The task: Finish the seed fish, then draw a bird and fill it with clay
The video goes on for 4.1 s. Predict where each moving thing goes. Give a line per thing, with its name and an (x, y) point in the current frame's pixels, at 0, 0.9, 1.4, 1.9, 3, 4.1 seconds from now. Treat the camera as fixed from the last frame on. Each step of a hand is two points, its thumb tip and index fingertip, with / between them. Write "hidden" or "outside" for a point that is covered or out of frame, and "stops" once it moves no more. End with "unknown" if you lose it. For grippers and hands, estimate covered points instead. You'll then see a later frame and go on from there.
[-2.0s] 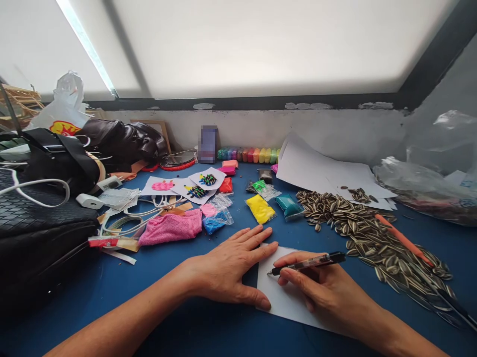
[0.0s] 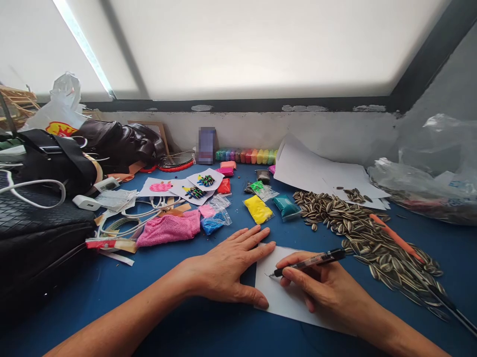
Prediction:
black pen with clear barrel: (308, 263) (313, 270) (312, 270) (311, 272) (315, 273) (319, 272)
right hand: (281, 267)/(274, 269) (284, 271)/(277, 271) (284, 271)/(276, 270) (280, 274)/(274, 271) (286, 275)/(277, 271) (291, 272)/(282, 272)

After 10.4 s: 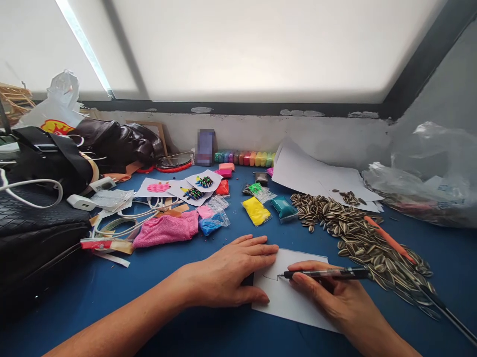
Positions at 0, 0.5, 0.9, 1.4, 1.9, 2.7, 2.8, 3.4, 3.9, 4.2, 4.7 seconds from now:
black pen with clear barrel: (323, 274) (324, 275) (325, 273) (325, 272) (326, 272) (327, 278) (328, 278) (340, 280) (345, 294) (340, 294) (335, 293)
right hand: (293, 274)/(289, 271) (296, 274)/(289, 274) (294, 273)/(289, 270) (294, 272)/(288, 269) (295, 269)/(290, 266) (294, 274)/(288, 271) (294, 273)/(287, 269) (303, 273)/(294, 268) (306, 281)/(295, 271) (304, 283)/(292, 271) (302, 283)/(289, 271)

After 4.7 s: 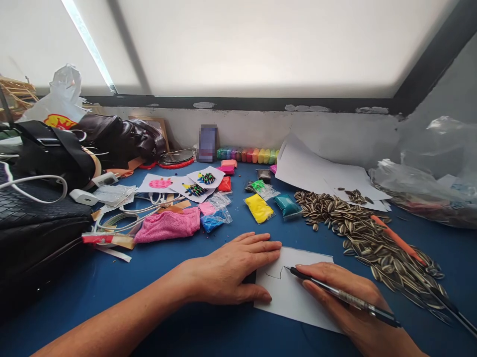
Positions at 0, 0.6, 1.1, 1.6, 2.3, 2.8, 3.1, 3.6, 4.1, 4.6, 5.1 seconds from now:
black pen with clear barrel: (341, 295) (347, 292) (353, 295) (352, 300) (360, 299) (369, 297) (374, 300) (383, 305) (389, 308) (389, 306) (349, 318)
right hand: (306, 283)/(293, 271) (310, 279)/(298, 268) (313, 278)/(303, 272) (313, 282)/(300, 272) (319, 279)/(310, 275) (327, 276)/(319, 277) (332, 276)/(324, 283) (339, 280)/(337, 297) (338, 285)/(345, 310) (339, 285)/(347, 312) (305, 299)/(293, 293)

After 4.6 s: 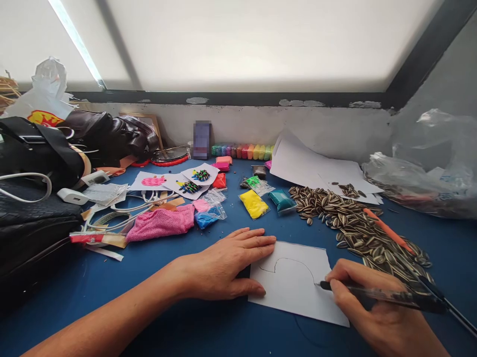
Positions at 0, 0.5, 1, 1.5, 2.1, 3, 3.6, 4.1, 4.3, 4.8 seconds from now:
black pen with clear barrel: (379, 295) (340, 307) (317, 306) (312, 302) (315, 305) (313, 278) (300, 271) (299, 272) (300, 271) (306, 273)
right hand: (332, 276)/(339, 301) (298, 291)/(286, 285) (285, 290)/(269, 283) (282, 290)/(266, 281) (284, 291)/(269, 286) (276, 266)/(277, 288) (272, 264)/(271, 281) (272, 264)/(272, 282) (272, 264)/(273, 285) (275, 266)/(280, 289)

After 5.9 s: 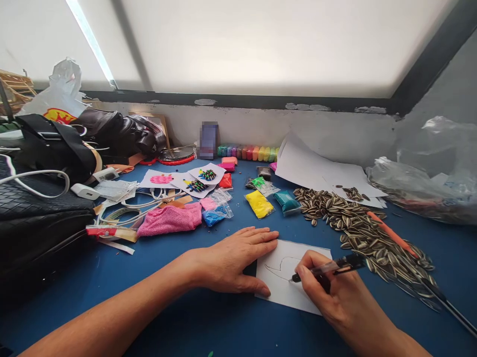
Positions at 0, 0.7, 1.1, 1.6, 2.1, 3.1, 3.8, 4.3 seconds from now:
black pen with clear barrel: (326, 269) (333, 262) (337, 258) (339, 257) (357, 248) (339, 280) (335, 283) (334, 282)
right hand: (299, 264)/(309, 290) (309, 261)/(332, 284) (313, 259)/(337, 278) (317, 256)/(341, 276) (325, 250)/(342, 274) (298, 269)/(299, 282) (293, 269)/(293, 274) (293, 269)/(292, 272)

